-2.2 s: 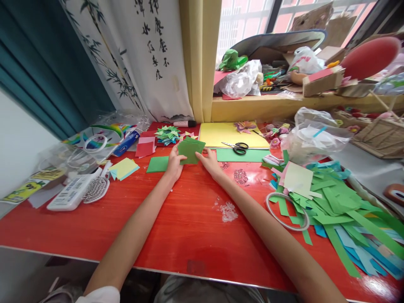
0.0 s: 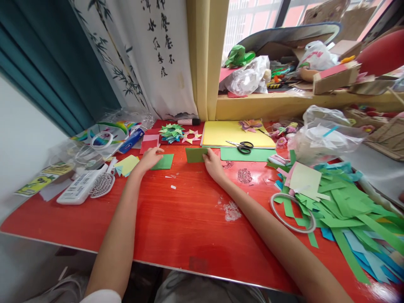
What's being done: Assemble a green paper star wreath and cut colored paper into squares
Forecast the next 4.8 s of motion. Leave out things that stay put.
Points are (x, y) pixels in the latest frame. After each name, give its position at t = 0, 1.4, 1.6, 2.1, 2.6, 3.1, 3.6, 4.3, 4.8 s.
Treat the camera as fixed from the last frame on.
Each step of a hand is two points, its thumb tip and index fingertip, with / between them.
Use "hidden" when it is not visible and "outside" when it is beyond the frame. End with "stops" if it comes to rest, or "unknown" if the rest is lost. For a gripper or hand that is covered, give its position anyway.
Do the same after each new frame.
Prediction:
stack of green paper squares: (196, 155) (197, 154) (198, 154) (201, 151) (197, 154) (203, 148) (178, 152) (173, 154) (173, 154)
stack of green paper squares: (163, 162) (176, 155) (177, 155) (175, 153) (188, 156) (169, 146) (156, 158) stops
black-handled scissors: (241, 146) (241, 146) (241, 146) (241, 146) (241, 146) (241, 146) (241, 146) (241, 146) (245, 155)
left hand: (164, 156)/(167, 151) (173, 156)/(176, 146) (176, 157)/(176, 143) (178, 155)/(179, 149) (190, 156)/(185, 150) (166, 146)/(163, 141) (155, 156)/(151, 149) (157, 151)/(157, 141) (211, 145)/(211, 136)
right hand: (205, 155)/(203, 156) (204, 156)/(203, 156) (204, 155)/(203, 156) (207, 154)/(205, 152) (201, 155)/(197, 150) (209, 151)/(205, 149) (179, 148)/(180, 149) (211, 145)/(211, 139) (248, 159)/(243, 152)

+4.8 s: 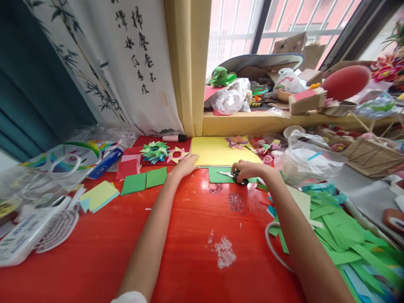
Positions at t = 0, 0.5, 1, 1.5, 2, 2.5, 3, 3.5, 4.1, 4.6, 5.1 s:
pink, purple and yellow paper star: (237, 141) (234, 140) (232, 136) (234, 141) (236, 138) (147, 115) (134, 139) stops
left hand: (199, 165)/(199, 155) (198, 158)/(197, 159) (196, 156)/(194, 159) (195, 156)/(193, 158) (195, 155)/(192, 158) (192, 154)/(193, 157) (192, 154)/(193, 153) (190, 153)/(193, 156) (190, 155)/(193, 151) (190, 156)/(195, 148) (192, 153)/(195, 152)
right hand: (238, 180)/(232, 172) (230, 145)/(230, 137) (227, 140)/(227, 135) (219, 144)/(222, 141) (228, 137)/(229, 142) (143, 122)/(141, 113) (194, 154)/(193, 151) (204, 160)/(203, 156) (208, 150)/(210, 155) (205, 154)/(206, 157) (203, 157)/(203, 158)

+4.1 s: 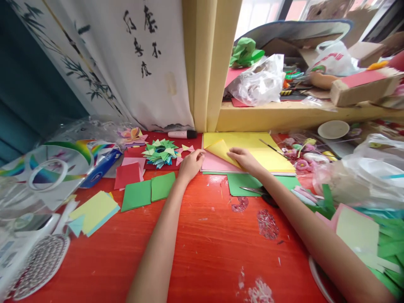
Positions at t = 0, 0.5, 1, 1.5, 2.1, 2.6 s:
right hand: (227, 153)/(228, 158) (223, 158)/(223, 161) (221, 162)/(219, 162) (220, 169)/(218, 162) (219, 170)/(218, 162) (221, 164)/(219, 162)

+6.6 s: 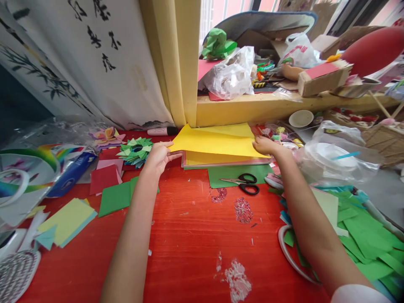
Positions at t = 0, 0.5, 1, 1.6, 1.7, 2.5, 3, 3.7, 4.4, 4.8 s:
large yellow paper sheets: (218, 142) (221, 147) (222, 144) (231, 143) (243, 129) (218, 72) (216, 74) (202, 81) (210, 79) (206, 95)
left hand: (174, 152)/(178, 140) (186, 156)/(187, 144) unknown

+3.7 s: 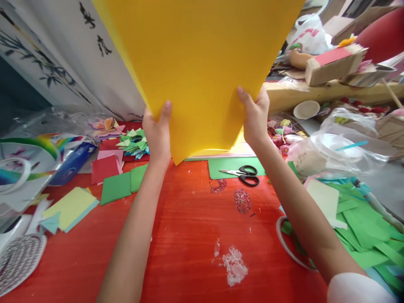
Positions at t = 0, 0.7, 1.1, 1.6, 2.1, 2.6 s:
large yellow paper sheets: (202, 63) (210, 61) (206, 81) (211, 56) (186, 152) (199, 273)
left hand: (170, 104)/(168, 97) (173, 107)/(173, 89) (179, 115)/(171, 102) (172, 108)/(173, 103) (115, 135)/(97, 101) (154, 258)/(152, 218)
right hand: (244, 87)/(242, 73) (254, 88)/(244, 79) (243, 95)/(233, 95) (256, 78)/(243, 78) (246, 116)/(236, 120) (237, 249)/(234, 238)

